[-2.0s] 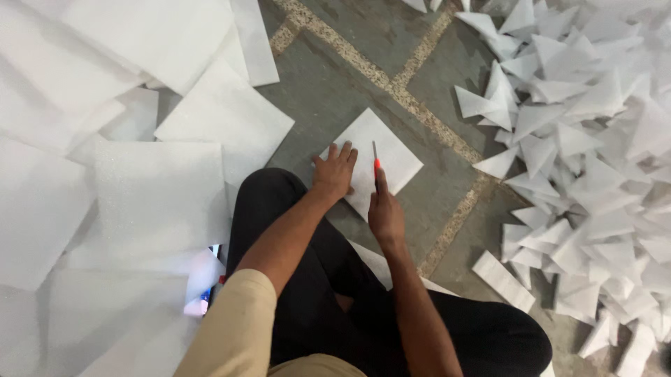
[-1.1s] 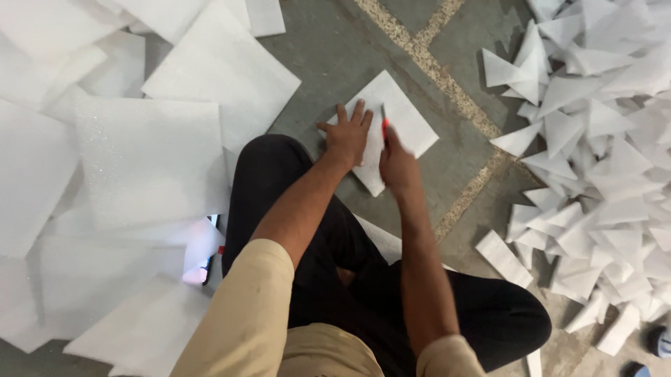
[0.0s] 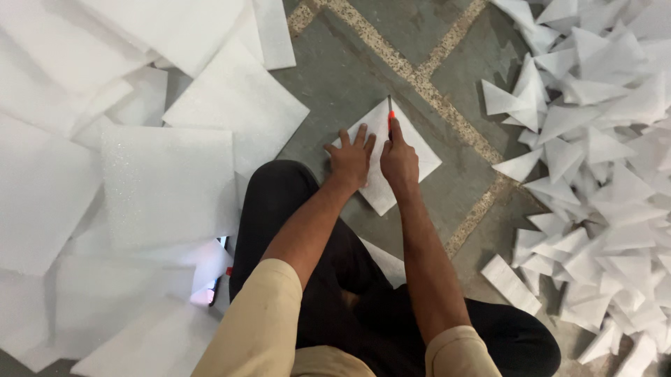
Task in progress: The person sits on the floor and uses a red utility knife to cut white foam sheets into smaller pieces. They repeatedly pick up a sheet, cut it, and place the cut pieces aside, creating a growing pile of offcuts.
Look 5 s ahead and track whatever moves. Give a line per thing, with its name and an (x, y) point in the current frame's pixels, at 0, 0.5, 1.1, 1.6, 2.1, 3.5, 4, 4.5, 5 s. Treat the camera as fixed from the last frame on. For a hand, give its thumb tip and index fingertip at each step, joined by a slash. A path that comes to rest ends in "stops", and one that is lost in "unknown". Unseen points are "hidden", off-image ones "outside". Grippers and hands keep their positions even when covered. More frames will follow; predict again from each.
red utility knife: (391, 119) (387, 193) (390, 173) (394, 146) (380, 249) (380, 244) (434, 207) (402, 218) (416, 226)
white foam sheet: (384, 156) (386, 154) (387, 163) (387, 161) (386, 157) (384, 163) (390, 193) (389, 189) (385, 217)
left hand: (363, 185)/(371, 134) (363, 180)/(374, 133) (369, 193)/(371, 145) (371, 191)/(373, 142) (368, 175)/(366, 162) (369, 190)/(376, 146) (359, 187)/(355, 161) (395, 207)/(382, 177) (384, 201)/(384, 183)
right hand: (388, 143)/(395, 118) (386, 215)/(388, 192) (386, 197)/(396, 171) (390, 169)/(396, 145) (379, 277)/(388, 250) (379, 270)/(385, 244) (414, 211)/(427, 205) (402, 208)/(396, 204) (391, 237)/(391, 230)

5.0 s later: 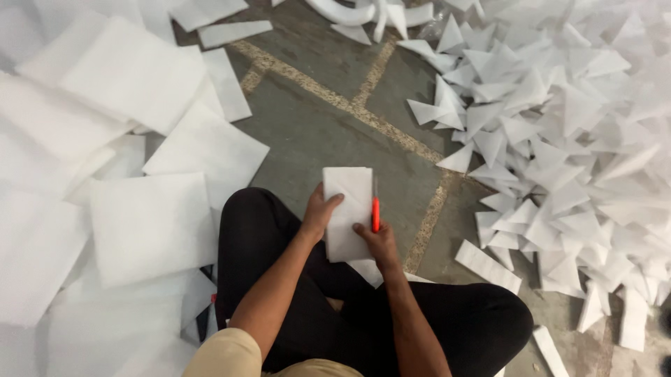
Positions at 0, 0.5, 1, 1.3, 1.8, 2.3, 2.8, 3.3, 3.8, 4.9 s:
red utility knife: (375, 213) (367, 224) (410, 221) (433, 244) (425, 241) (486, 261) (434, 229) (471, 252) (493, 269) (346, 184)
white foam sheet: (348, 213) (353, 242) (342, 219) (339, 214) (366, 268) hidden hidden hidden hidden hidden
white foam sheet: (208, 152) (208, 152) (208, 152) (208, 152) (208, 152) (208, 152) (242, 154) (415, 223) (393, 228) (337, 175)
left hand: (342, 199)/(339, 186) (348, 255)/(351, 229) (345, 218)/(334, 192) (342, 226)/(330, 192) (381, 275)/(388, 247) (403, 166)/(409, 130) (222, 130)/(205, 113) (390, 201)/(388, 187) (354, 197)/(352, 194) (327, 202)/(317, 158)
right hand: (357, 228)/(356, 223) (355, 248)/(376, 215) (391, 237)/(406, 232) (415, 258)/(427, 246) (419, 243)/(425, 235) (470, 249)/(473, 243) (414, 237)/(420, 226) (475, 251)/(465, 235) (487, 262)/(482, 256) (349, 209)/(351, 182)

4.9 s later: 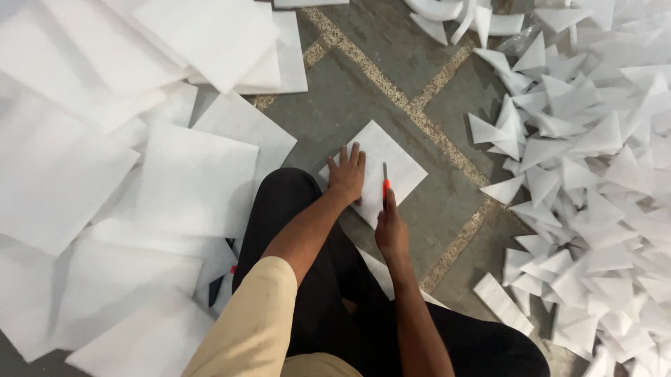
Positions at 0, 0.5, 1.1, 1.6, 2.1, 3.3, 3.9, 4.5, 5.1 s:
red utility knife: (386, 188) (377, 138) (375, 243) (380, 194) (377, 135) (382, 156) (375, 249) (386, 191) (386, 171)
left hand: (358, 200)/(361, 152) (355, 193)/(363, 150) (353, 201)/(362, 150) (359, 199)/(360, 158) (360, 199)/(363, 152) (363, 196)/(363, 156) (365, 199)/(363, 163) (369, 199)/(373, 159) (365, 191)/(371, 159)
right hand: (381, 214)/(392, 187) (373, 158)/(380, 135) (377, 269)/(380, 243) (378, 220)/(386, 197) (375, 153)/(379, 133) (379, 176)/(385, 154) (376, 273)/(381, 248) (381, 211)/(392, 188) (384, 186)/(389, 168)

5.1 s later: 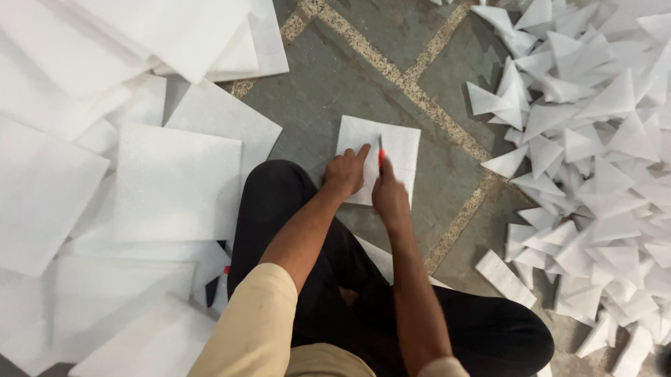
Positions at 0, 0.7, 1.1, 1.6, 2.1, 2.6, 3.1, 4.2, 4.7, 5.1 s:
red utility knife: (382, 158) (429, 199) (429, 210) (419, 209) (395, 220) (391, 227) (465, 243) (462, 253) (427, 239) (491, 284)
white foam sheet: (376, 162) (392, 193) (385, 202) (382, 202) (364, 175) (371, 242) (361, 199) hidden hidden hidden
white foam sheet: (178, 184) (178, 184) (178, 184) (178, 184) (178, 184) (178, 184) (178, 184) (178, 184) (255, 141) (455, 219)
left hand: (360, 180)/(365, 144) (362, 182)/(359, 151) (371, 189)/(363, 168) (382, 199)/(380, 184) (356, 175)/(351, 160) (367, 253)/(376, 225) (365, 201)/(355, 171) (255, 132)/(223, 89) (229, 110)/(214, 86) (421, 223)/(418, 183)
right hand: (380, 175)/(385, 155) (416, 209)/(425, 204) (412, 217)/(409, 218) (401, 212)/(400, 206) (372, 226)/(379, 221) (371, 250)/(386, 222) (440, 246)/(452, 253) (438, 250)/(443, 244) (407, 241)/(408, 235) (493, 271)/(483, 268)

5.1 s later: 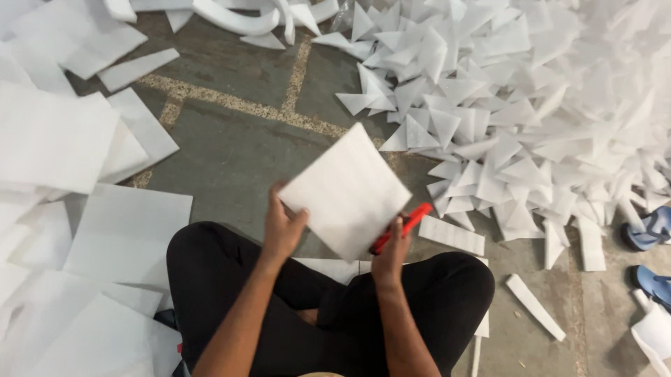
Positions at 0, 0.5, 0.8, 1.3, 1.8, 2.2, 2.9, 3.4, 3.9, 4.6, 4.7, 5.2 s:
red utility knife: (405, 226) (392, 218) (404, 215) (351, 204) (279, 182) (255, 149) (297, 234) (285, 192) (258, 142) (302, 234) (296, 210) (271, 158)
white foam sheet: (345, 192) (336, 225) (350, 229) (266, 174) (282, 180) (283, 181) (281, 180) (287, 174) (289, 175) stops
left hand: (306, 208)/(289, 179) (290, 200)/(292, 202) (310, 208)/(314, 207) (259, 187)/(239, 162) (268, 208)/(255, 168) (261, 198)/(253, 168) (266, 211)/(251, 168) (270, 201)/(260, 166) (271, 197)/(260, 165) (280, 203)/(262, 173) (281, 203)/(262, 175) (280, 205)/(260, 168)
right hand: (398, 214)/(393, 217) (374, 220)/(373, 222) (384, 214)/(382, 222) (342, 224)/(345, 209) (289, 208)/(285, 181) (267, 170)/(258, 149) (313, 256)/(304, 232) (300, 216)/(292, 191) (271, 160)/(262, 140) (317, 257)/(308, 230) (311, 235)/(306, 210) (281, 177)/(274, 157)

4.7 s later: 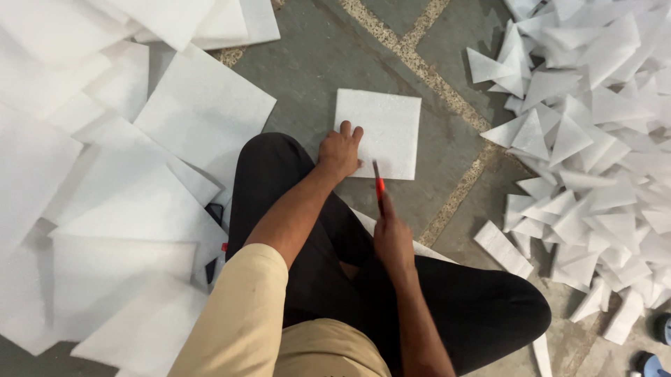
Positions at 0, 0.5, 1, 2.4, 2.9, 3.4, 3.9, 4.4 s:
red utility knife: (380, 186) (380, 118) (376, 223) (374, 229) (424, 182) (411, 179) (397, 186) (391, 191)
white foam sheet: (376, 134) (375, 138) (376, 137) (370, 140) (380, 170) (381, 171) (368, 177) (369, 204)
left hand: (362, 167)/(357, 128) (359, 168)/(359, 120) (359, 159)/(356, 130) (353, 162)/(360, 125) (359, 160)/(346, 129) (386, 172)/(381, 151) (365, 153)/(366, 138) (366, 220)/(373, 190)
right hand: (382, 220)/(389, 192) (380, 143)/(383, 118) (381, 253)/(384, 224) (380, 255)/(387, 228) (409, 193)/(412, 194) (398, 185)/(395, 178) (375, 193)/(377, 192) (372, 210)/(395, 183)

